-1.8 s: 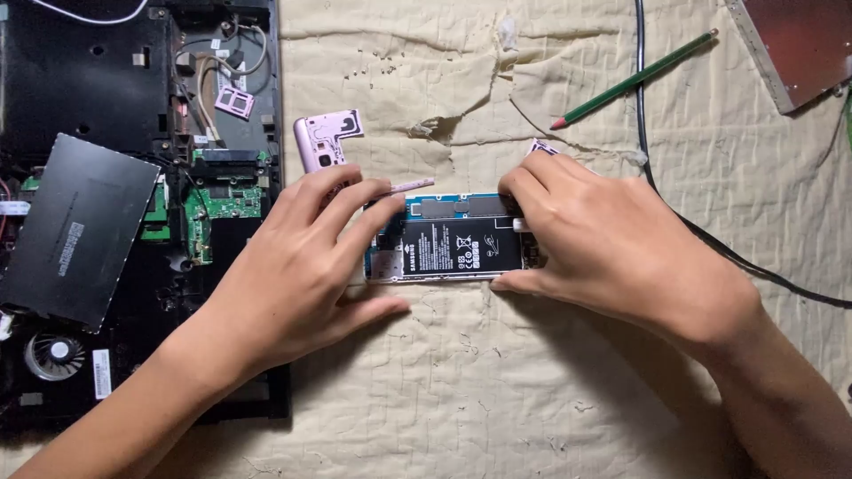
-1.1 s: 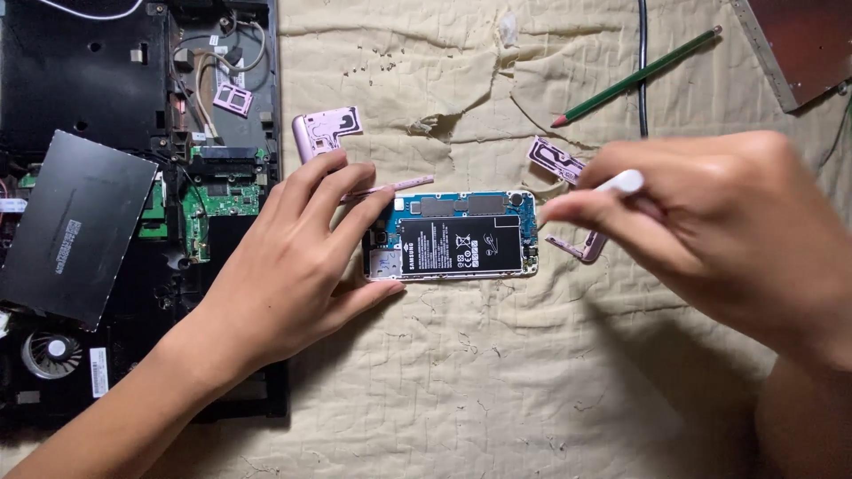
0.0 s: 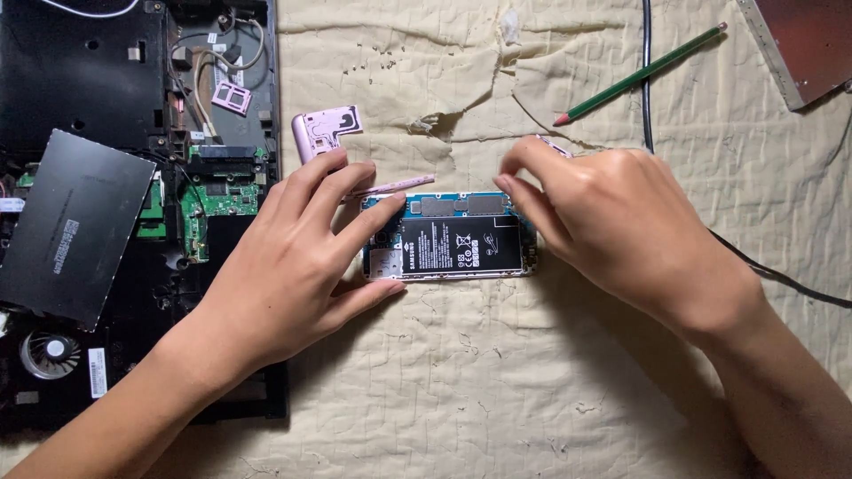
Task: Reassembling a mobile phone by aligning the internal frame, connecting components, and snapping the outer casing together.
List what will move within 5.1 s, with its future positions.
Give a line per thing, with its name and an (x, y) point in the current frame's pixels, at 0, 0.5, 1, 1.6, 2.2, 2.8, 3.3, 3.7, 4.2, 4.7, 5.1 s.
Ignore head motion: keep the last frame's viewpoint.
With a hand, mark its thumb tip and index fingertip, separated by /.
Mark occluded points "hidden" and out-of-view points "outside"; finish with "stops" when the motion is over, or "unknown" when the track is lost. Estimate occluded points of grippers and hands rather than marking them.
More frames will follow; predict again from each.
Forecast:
white precision screwdriver: (546, 198) (538, 198) (536, 197) (533, 194) (543, 200) (534, 205) (534, 203) (535, 194) (518, 209) (448, 202) (439, 221)
left hand: (401, 278)/(393, 189) (398, 280)/(393, 190) (400, 281)/(393, 192) (400, 281)/(393, 192) (400, 281)/(395, 194) (400, 282)/(393, 194) (401, 281)/(395, 192) (401, 282)/(393, 192) (402, 286)/(375, 185) (403, 290)/(361, 182) (400, 290)/(363, 188)
right hand: (510, 183)/(522, 176) (497, 207)/(533, 183) (532, 205)/(521, 173) (535, 206)/(539, 190) (544, 205)/(525, 170) (533, 222)/(514, 181) (536, 222)/(518, 184) (528, 209)/(523, 184) (493, 217)/(490, 208) (406, 213)/(415, 205) (405, 237)/(410, 221)

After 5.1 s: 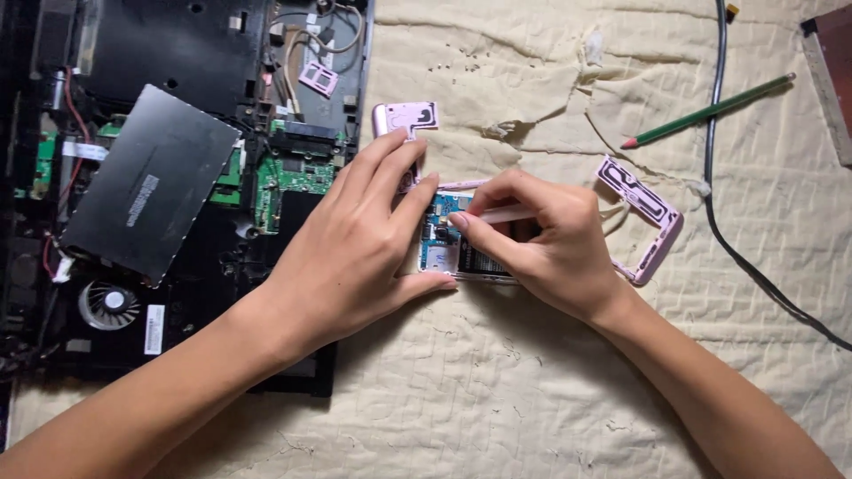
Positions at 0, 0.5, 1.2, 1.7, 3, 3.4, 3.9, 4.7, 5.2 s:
left hand: (446, 278)/(430, 173) (447, 277)/(432, 175) (419, 271)/(394, 155) (441, 276)/(426, 159) (437, 277)/(423, 168) (443, 278)/(426, 170) (436, 277)/(424, 165) (431, 274)/(425, 173) (430, 276)/(422, 174)
right hand: (465, 226)/(472, 211) (462, 225)/(470, 213) (398, 283)/(409, 216) (454, 233)/(435, 193) (433, 256)/(438, 209) (450, 239)/(439, 202) (454, 231)/(433, 197) (459, 241)/(436, 195) (454, 225)/(435, 192)

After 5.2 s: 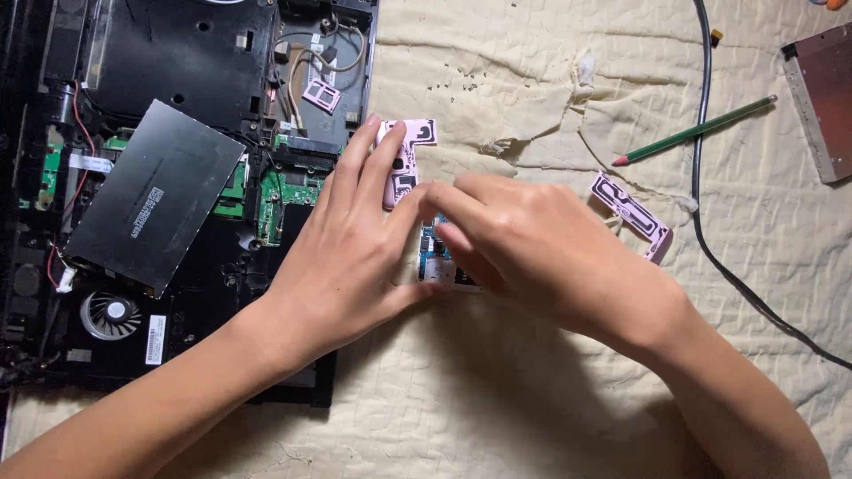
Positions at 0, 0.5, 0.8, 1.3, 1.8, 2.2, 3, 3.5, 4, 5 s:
white precision screwdriver: hidden (467, 231) (476, 228) (496, 230) (726, 77) (696, 76) (687, 160) hidden hidden (581, 217)
blue phone motherboard: (431, 238) (431, 238) (431, 238) (431, 238) (431, 238) (431, 238) (431, 238) (431, 238) (526, 221) (529, 234)
left hand: (429, 281)/(422, 181) (433, 282)/(430, 179) (438, 270)/(425, 220) (449, 234)/(419, 234) (455, 186)/(425, 189) (497, 88)/(482, 95) (443, 289)/(445, 196) (444, 297)/(462, 202) (443, 293)/(456, 218) (443, 297)/(457, 218)
right hand: (453, 230)/(436, 198) (460, 237)/(428, 195) (448, 230)/(445, 204) (468, 234)/(459, 196) (681, 78)/(694, 55) (658, 61)/(681, 82) (612, 164)/(634, 189) (550, 266)/(564, 212) (543, 272)/(557, 221) (544, 266)/(556, 230)

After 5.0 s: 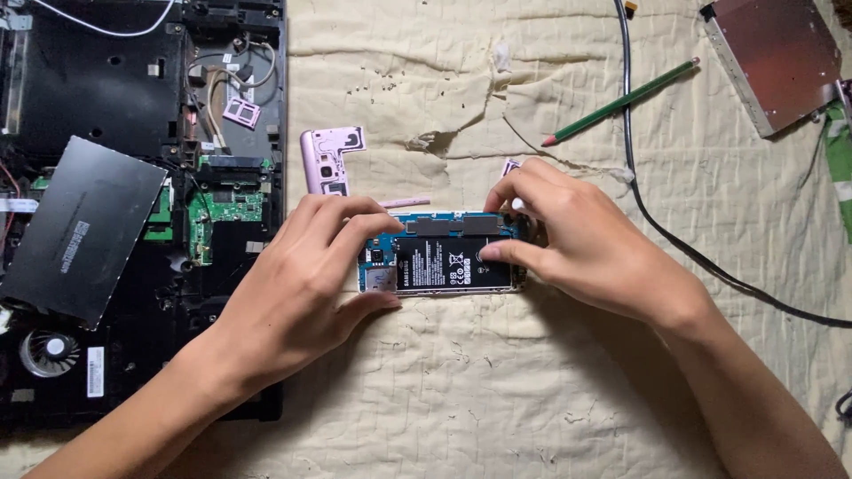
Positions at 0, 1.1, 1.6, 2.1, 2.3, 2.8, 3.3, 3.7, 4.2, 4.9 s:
white precision screwdriver: (519, 205) (550, 219) (551, 218) (550, 218) (549, 217) (553, 218) (563, 211) stops
blue phone motherboard: (446, 226) (436, 237) (433, 238) (433, 241) (434, 239) (437, 237) (441, 240) (438, 239) stops
left hand: (393, 299)/(392, 221) (375, 276)/(378, 216) (364, 259)/(365, 213) (364, 259)/(360, 209) (362, 258)/(361, 209) (362, 257)/(361, 210) (360, 256)/(362, 207) stops
right hand: (491, 257)/(497, 221) (511, 241)/(508, 231) (515, 241)/(510, 230) (517, 245)/(510, 233) (517, 244)/(509, 230) (526, 239)/(506, 223) (542, 228)/(521, 214) (539, 240)/(523, 217) (542, 244)/(527, 219) (532, 237)/(517, 218)

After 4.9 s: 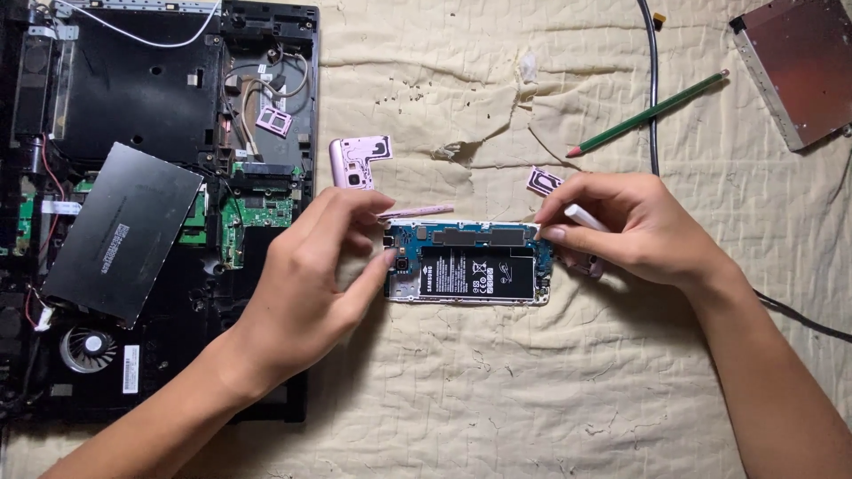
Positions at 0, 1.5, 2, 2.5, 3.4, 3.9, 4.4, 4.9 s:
white precision screwdriver: (587, 220) (560, 234) (560, 232) (566, 232) (569, 232) (582, 229) (577, 233) (587, 222)
left hand: (383, 257)/(391, 207) (397, 274)/(410, 237) (398, 271)/(400, 247) (392, 271)/(398, 240) (386, 280)/(389, 265) (387, 257)/(387, 233) (375, 265)/(387, 231) (396, 287)/(409, 228)
right hand: (555, 243)/(541, 224) (524, 255)/(513, 204) (521, 254)/(515, 197) (529, 264)/(525, 194) (537, 283)/(533, 202) (546, 264)/(541, 206) (542, 262)/(539, 207) (539, 236)/(549, 204)

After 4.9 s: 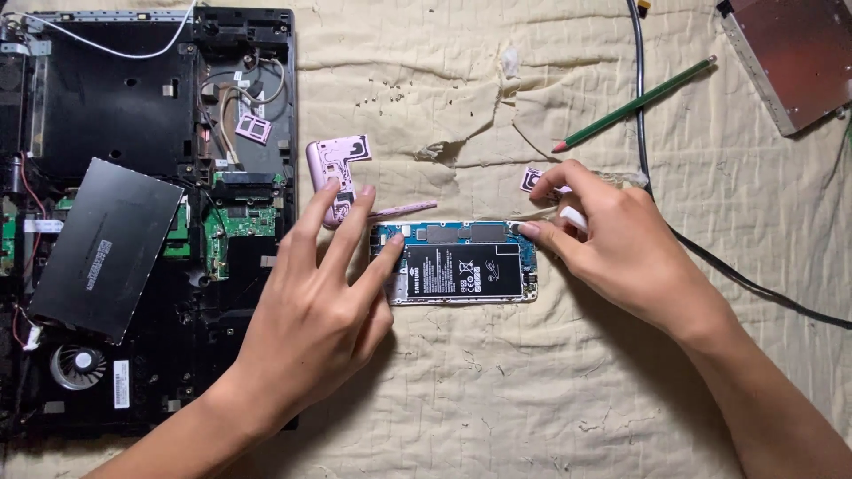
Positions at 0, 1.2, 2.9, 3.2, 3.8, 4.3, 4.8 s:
white precision screwdriver: (575, 218) (589, 213) hidden hidden hidden hidden (49, 336)
left hand: (385, 293)/(395, 233) (402, 314)/(426, 247) (361, 259)/(307, 178) (359, 258)/(305, 174) (364, 261)/(305, 180) (367, 262)/(313, 185) (362, 261)/(317, 188)
right hand: (527, 234)/(537, 202) (534, 214)/(533, 199) (208, 416)/(196, 409) (234, 409)/(226, 402) (249, 393)/(246, 383) unknown

